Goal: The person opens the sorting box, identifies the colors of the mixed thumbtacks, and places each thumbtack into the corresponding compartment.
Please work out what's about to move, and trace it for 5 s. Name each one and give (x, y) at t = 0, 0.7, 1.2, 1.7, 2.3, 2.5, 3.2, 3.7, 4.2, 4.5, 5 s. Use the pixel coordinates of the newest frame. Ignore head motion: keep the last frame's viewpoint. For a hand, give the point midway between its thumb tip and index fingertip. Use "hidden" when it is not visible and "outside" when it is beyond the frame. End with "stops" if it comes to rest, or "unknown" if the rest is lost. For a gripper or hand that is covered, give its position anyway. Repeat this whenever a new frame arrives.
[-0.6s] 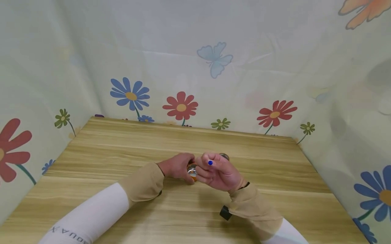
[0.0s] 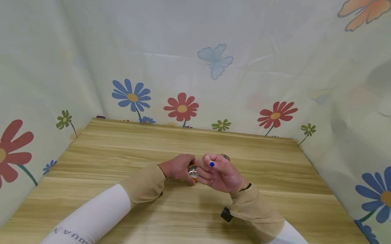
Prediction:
blue thumbtack: (212, 164) (213, 165) (213, 166) (208, 169) (199, 166) (198, 164) hidden hidden hidden hidden hidden
right hand: (214, 166) (215, 166) (215, 167) (211, 170) (205, 165) (203, 164) (200, 166) stops

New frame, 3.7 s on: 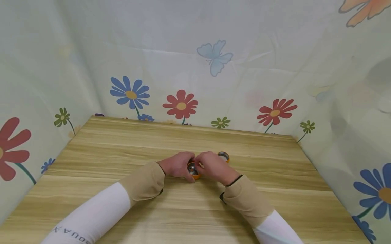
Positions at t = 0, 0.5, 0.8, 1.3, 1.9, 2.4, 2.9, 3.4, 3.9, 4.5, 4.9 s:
right hand: (200, 166) (201, 166) (202, 166) (200, 166) (200, 166) (200, 166) (199, 164) (207, 163) (210, 166) stops

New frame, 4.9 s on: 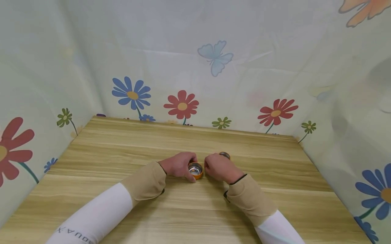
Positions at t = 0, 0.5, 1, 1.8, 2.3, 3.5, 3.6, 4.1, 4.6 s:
green thumbtack: (204, 164) (204, 161) (203, 153) (209, 151) (208, 158) (210, 161) (210, 161) (207, 158) (204, 155)
right hand: (210, 166) (207, 161) (207, 155) (213, 153) (212, 160) (215, 163) (215, 163) (211, 160) (209, 156)

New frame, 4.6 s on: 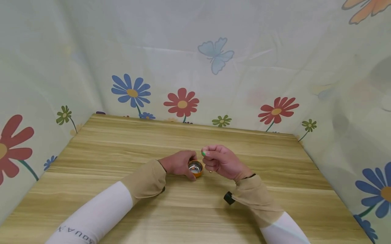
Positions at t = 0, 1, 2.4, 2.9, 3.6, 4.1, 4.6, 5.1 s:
right hand: (209, 155) (199, 165) (197, 167) (197, 167) (196, 167) (196, 162) (203, 161) (213, 167)

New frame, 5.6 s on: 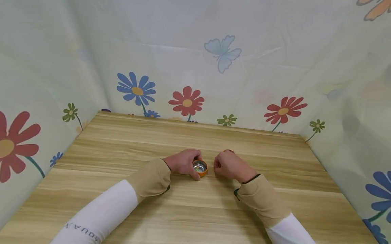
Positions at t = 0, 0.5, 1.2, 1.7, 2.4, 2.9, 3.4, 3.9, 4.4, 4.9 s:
black thumbtack: hidden hidden hidden hidden (213, 170) (211, 168) (210, 166) (208, 164) (210, 162) (213, 161)

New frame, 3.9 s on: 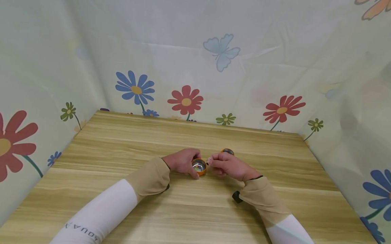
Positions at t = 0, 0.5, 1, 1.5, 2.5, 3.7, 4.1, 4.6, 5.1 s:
black thumbtack: (208, 163) (209, 161) (212, 159) (215, 158) (218, 158) (211, 158) (203, 160) (199, 162) hidden
right hand: (213, 164) (215, 161) (215, 161) (219, 160) (220, 159) (216, 160) (208, 161) (205, 161) (203, 164)

